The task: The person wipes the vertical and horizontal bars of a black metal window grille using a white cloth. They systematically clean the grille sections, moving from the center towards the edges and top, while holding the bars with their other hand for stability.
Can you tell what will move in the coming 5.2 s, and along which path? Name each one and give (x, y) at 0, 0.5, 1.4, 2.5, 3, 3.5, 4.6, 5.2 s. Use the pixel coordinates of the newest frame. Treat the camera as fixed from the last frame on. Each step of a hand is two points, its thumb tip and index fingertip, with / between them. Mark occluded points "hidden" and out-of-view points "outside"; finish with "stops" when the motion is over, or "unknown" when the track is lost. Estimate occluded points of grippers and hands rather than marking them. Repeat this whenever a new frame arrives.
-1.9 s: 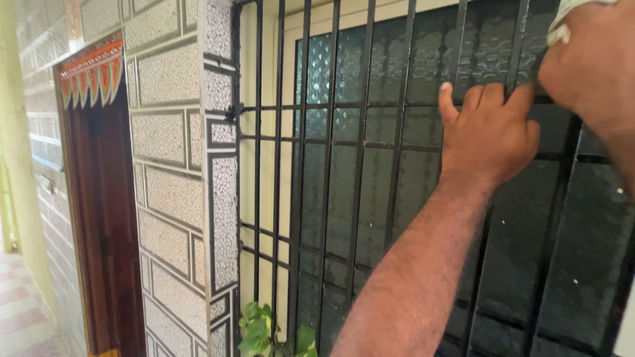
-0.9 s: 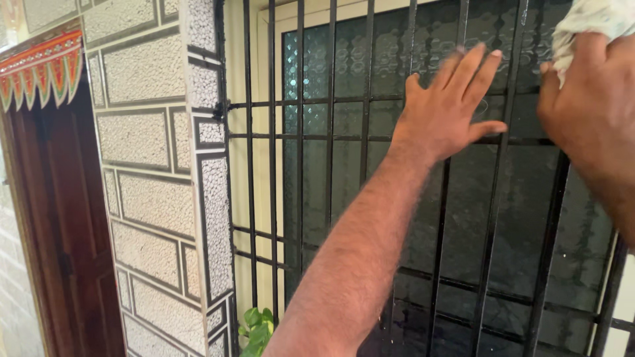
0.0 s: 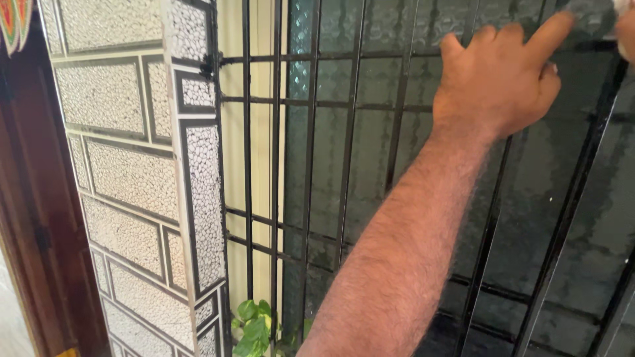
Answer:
white patterned cloth: (621, 8) hidden hidden outside outside outside outside outside
left hand: (546, 69)/(566, 10) (559, 65)/outside (569, 68)/(589, 15) (567, 65)/(585, 18) (566, 59)/(580, 15) (578, 64)/(599, 9) (577, 53)/(594, 6) (586, 52)/(595, 13)
right hand: (559, 19)/(575, 15) (495, 60)/(506, 53) outside outside outside outside outside outside

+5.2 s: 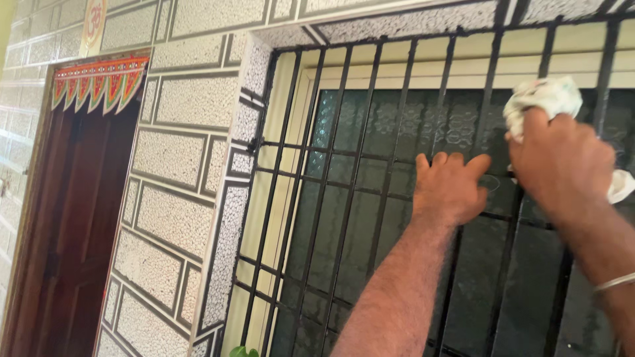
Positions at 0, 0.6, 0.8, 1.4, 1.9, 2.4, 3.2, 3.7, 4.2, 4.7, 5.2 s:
white patterned cloth: (543, 101) (566, 115) (568, 123) (518, 67) (525, 115) (530, 159) (539, 56) (527, 103) (524, 117) (443, 127) (478, 40)
left hand: (478, 190)/(483, 170) (482, 193)/(486, 169) (481, 192)/(483, 170) (475, 189)/(479, 169) (480, 187)/(484, 165) (486, 188)/(486, 166) (474, 186)/(481, 151) (475, 191)/(483, 153) (478, 218)/(479, 166) (373, 178)/(362, 144) (358, 168)/(359, 144)
right hand: (510, 137)/(538, 129) (526, 166)/(564, 145) (537, 174)/(557, 142) (515, 109)/(505, 82) (522, 154)/(510, 131) (523, 197)/(519, 180) (525, 103)/(525, 79) (511, 137)/(521, 127) (504, 152)/(520, 143) (445, 153)/(451, 141) (464, 78)/(469, 53)

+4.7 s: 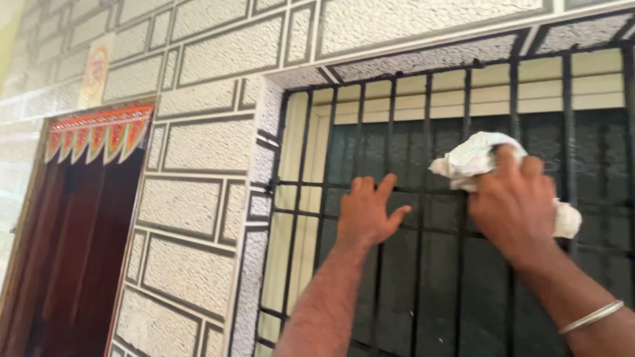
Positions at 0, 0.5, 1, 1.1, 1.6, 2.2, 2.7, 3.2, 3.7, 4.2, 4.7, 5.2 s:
white patterned cloth: (480, 159) (501, 75) (499, 161) (497, 169) (446, 144) (449, 125) (439, 188) (450, 126) (447, 140) (444, 179) (398, 150) (436, 147)
left hand: (408, 211)/(393, 177) (389, 202)/(389, 177) (392, 208)/(394, 184) (393, 208)/(394, 185) (391, 207)/(390, 185) (390, 204)/(390, 181) (392, 209)/(393, 183) (391, 206)/(392, 182) (391, 205)/(392, 183) (393, 208)/(394, 186) (387, 208)/(387, 190) (387, 212)/(390, 189)
right hand: (486, 185)/(490, 173) (489, 111)/(493, 87) (492, 185)/(499, 171) (490, 195)/(497, 183) (448, 162)/(459, 157) (445, 147)/(457, 147) (446, 209)/(453, 208) (451, 150)/(453, 142) (446, 163)/(456, 162) (437, 198)/(449, 194) (387, 173)/(398, 160) (415, 173)/(438, 155)

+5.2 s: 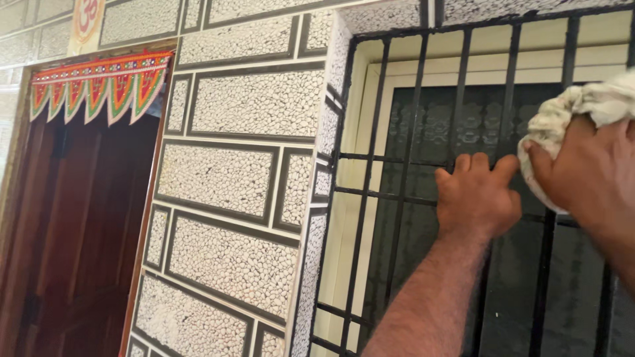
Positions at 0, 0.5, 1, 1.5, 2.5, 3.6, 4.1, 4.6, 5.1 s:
white patterned cloth: (575, 111) (560, 42) (557, 91) (568, 131) (514, 90) (437, 68) (409, 149) (394, 48) (362, 138)
left hand: (507, 194)/(509, 165) (502, 186)/(504, 160) (503, 190)/(505, 160) (465, 192)/(452, 147) (415, 174)/(401, 163) (405, 181)/(393, 152) (411, 189)/(375, 150) (409, 187)/(369, 159) (401, 209)/(375, 186)
right hand: (534, 145)/(576, 121) (540, 86)/(557, 69) (529, 117)/(552, 105) (518, 163)/(542, 152) (491, 126)/(503, 109) (435, 95)/(434, 79) (410, 185)/(411, 160) (397, 95)/(393, 84) (368, 165)/(371, 152)

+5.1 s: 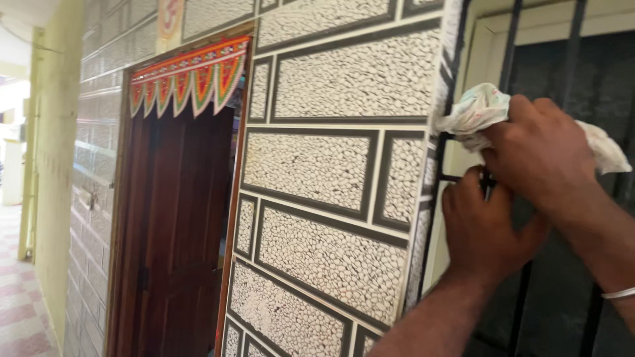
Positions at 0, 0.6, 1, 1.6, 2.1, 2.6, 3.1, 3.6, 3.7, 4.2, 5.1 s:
white patterned cloth: (478, 113) (477, 167) (473, 180) (502, 161) (470, 177) (562, 155) (537, 181) outside (625, 170) outside outside
left hand: (549, 210)/(505, 177) (490, 244)/(467, 210) (505, 250)/(479, 229) (488, 239)/(471, 223) (485, 241)/(467, 226) (522, 251)/(518, 201) (518, 214)/(519, 186) (528, 211)/(518, 189) (530, 211)/(523, 190) (526, 210)/(518, 191) (541, 206)/(535, 181)
right hand: (487, 150)/(491, 131) (483, 195)/(486, 187) (469, 202)/(468, 191) (519, 182)/(520, 172) (484, 198)/(483, 192) (546, 190)/(579, 170) (550, 220)/(566, 201) outside outside outside outside

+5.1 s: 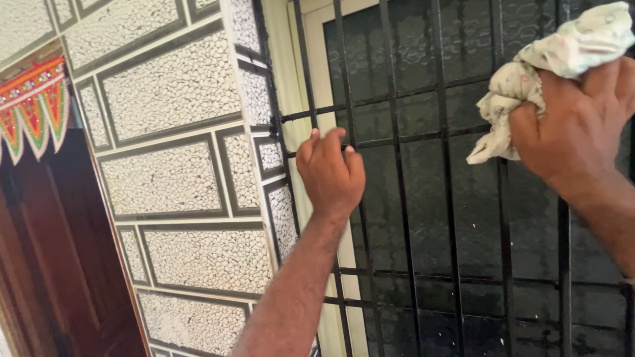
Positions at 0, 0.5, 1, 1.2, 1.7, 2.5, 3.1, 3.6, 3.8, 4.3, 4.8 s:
white patterned cloth: (551, 61) (573, 59) (608, 54) outside outside outside outside outside outside outside outside
left hand: (358, 148)/(349, 130) (541, 147)/(575, 71) (619, 108)/(601, 37) outside outside outside outside outside outside outside outside
right hand: (530, 105)/(543, 76) (539, 134)/(544, 98) unknown

